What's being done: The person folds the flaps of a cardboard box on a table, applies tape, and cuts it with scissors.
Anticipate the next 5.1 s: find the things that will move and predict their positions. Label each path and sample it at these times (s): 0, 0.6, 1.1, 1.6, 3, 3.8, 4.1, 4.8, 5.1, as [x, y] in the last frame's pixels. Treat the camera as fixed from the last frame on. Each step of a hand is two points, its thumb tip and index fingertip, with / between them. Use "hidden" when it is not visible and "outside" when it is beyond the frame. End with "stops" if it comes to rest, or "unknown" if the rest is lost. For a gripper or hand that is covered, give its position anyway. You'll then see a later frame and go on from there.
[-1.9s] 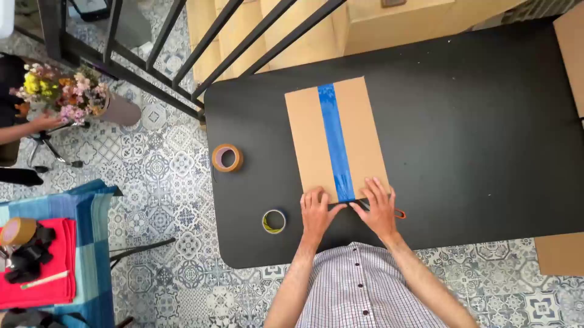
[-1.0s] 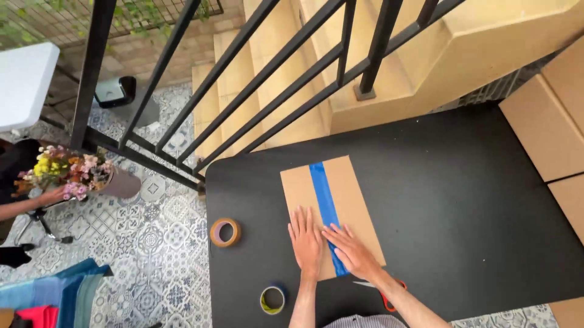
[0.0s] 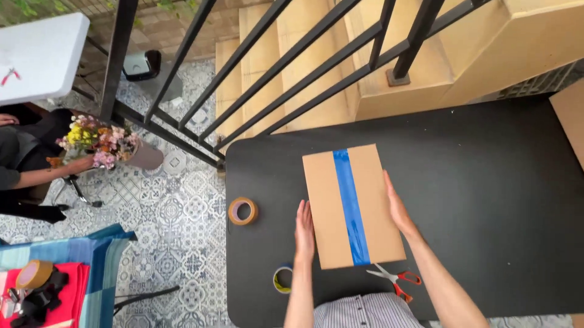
cardboard box sealed with blue tape: [351, 207] [361, 190] [481, 250] outside outside outside outside outside outside
left hand: [300, 213]/[302, 201] [320, 203]/[328, 197] [434, 249]/[437, 242] outside/[522, 316] outside outside outside outside outside
right hand: [389, 186]/[383, 172] [410, 200]/[400, 198] [516, 299]/[500, 285] outside outside outside outside outside outside

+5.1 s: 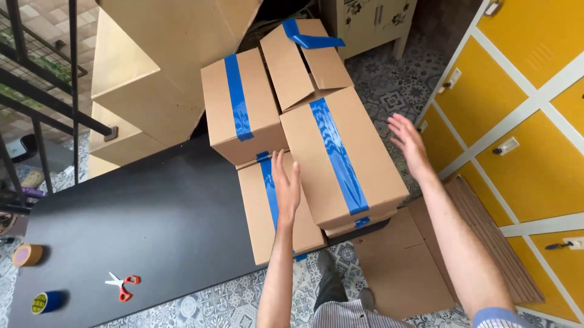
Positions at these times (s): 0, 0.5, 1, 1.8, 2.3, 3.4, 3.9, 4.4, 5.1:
strip of blue tape: [309, 41] [309, 41] [309, 41] [297, 38] [300, 49] [298, 59] [298, 57] [302, 62] [304, 64]
left hand: [297, 164]/[284, 150] [315, 108]/[304, 90] [314, 110]/[304, 93] [315, 109]/[306, 94] [318, 109]/[308, 95] [320, 104]/[306, 94] [311, 92]/[298, 83] [321, 106]/[306, 91] [320, 115]/[316, 96]
right hand: [401, 125]/[394, 114] [365, 75]/[365, 72] [351, 49]/[352, 52] [320, 59]/[319, 58] [322, 83]/[320, 83] [321, 99]/[318, 100] [323, 100]/[319, 102] [322, 99]/[320, 100] [319, 104]/[323, 93]

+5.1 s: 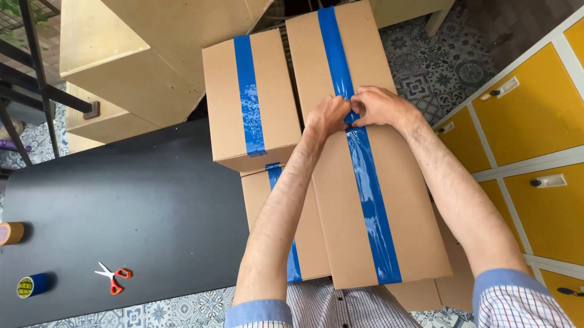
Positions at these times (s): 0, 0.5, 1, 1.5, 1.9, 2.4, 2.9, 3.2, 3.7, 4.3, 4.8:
plain foldable cardboard box: [443, 290] [443, 290] [443, 290] [443, 290] [443, 290] [443, 290] [443, 290] [443, 290] [397, 276] outside outside
left hand: [346, 128]/[345, 104] [338, 130]/[339, 104] [343, 196]/[347, 182] outside [358, 314]/[346, 320] outside/[323, 318] [337, 326]/[337, 312] [358, 324]/[358, 314] [353, 321]/[352, 313] [346, 293]/[337, 297] outside
right hand: [353, 128]/[359, 114] [354, 114]/[358, 111] [470, 180]/[451, 175] [396, 307]/[381, 306] outside outside outside [394, 316]/[399, 317] [412, 312]/[412, 311] outside outside

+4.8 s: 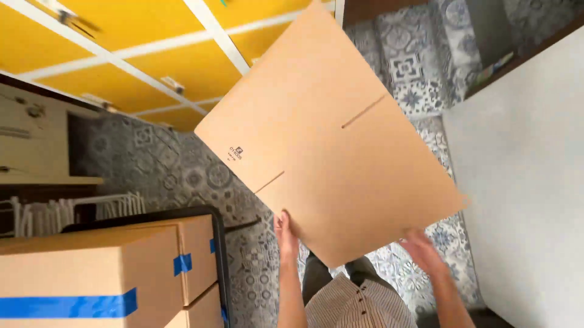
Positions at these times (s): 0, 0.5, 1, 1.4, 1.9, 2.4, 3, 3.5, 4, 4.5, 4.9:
plain foldable cardboard box: [324, 146] [328, 144] [197, 221] outside outside outside outside outside outside outside outside
left hand: [284, 209]/[281, 202] [263, 201]/[262, 196] outside outside outside outside outside outside outside outside outside
right hand: [427, 214]/[420, 212] [413, 170]/[407, 156] [293, 185]/[287, 172] outside outside outside outside outside outside outside outside

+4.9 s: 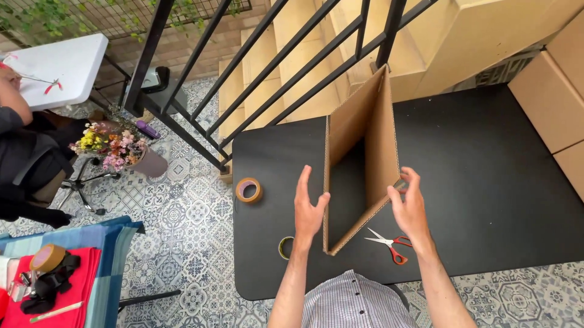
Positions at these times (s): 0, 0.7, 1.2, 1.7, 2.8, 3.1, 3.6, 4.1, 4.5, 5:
plain foldable cardboard box: [361, 159] [348, 150] [362, 152] [361, 148] [358, 147] [357, 148] [361, 147] [354, 148] stops
left hand: [326, 196]/[309, 167] [329, 183]/[327, 169] [345, 211]/[322, 198] [344, 202]/[330, 207] [344, 176]/[338, 188] [353, 169]/[343, 175] [353, 166]/[346, 175] [346, 163]/[344, 165] [337, 102]/[325, 84] [323, 106]/[317, 81]
right hand: [390, 189]/[403, 170] [377, 208]/[386, 203] [384, 208]/[396, 207] [387, 200]/[392, 192] [386, 181]/[388, 182] [381, 188]/[380, 186] [353, 189]/[361, 173] [349, 194]/[359, 171] [351, 195]/[369, 163] [370, 184]/[395, 158]

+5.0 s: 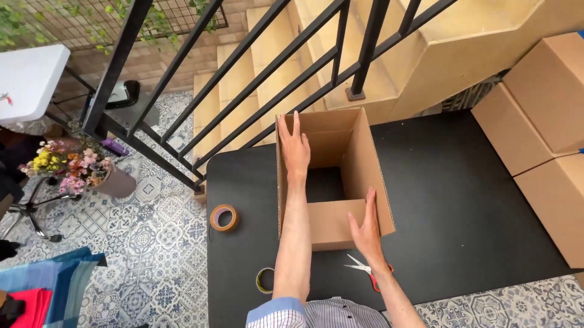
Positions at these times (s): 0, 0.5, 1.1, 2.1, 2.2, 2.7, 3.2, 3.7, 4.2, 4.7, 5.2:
left hand: [302, 135]/[296, 110] [312, 163]/[303, 146] [313, 176]/[305, 165] [292, 179]/[280, 160] [301, 179]/[286, 160] [333, 195]/[304, 168] [330, 195]/[303, 168] [328, 194]/[300, 170] [313, 185]/[301, 171] [317, 186]/[299, 173] [271, 258]/[274, 263]
right hand: [351, 216]/[374, 189] [353, 217]/[373, 190] [348, 214]/[355, 191] [332, 184]/[337, 163] [333, 184]/[337, 163] [338, 180]/[338, 165] [384, 167]/[381, 146] [345, 188]/[356, 171] [328, 204]/[335, 185] [325, 216]/[334, 189] [330, 225]/[337, 191]

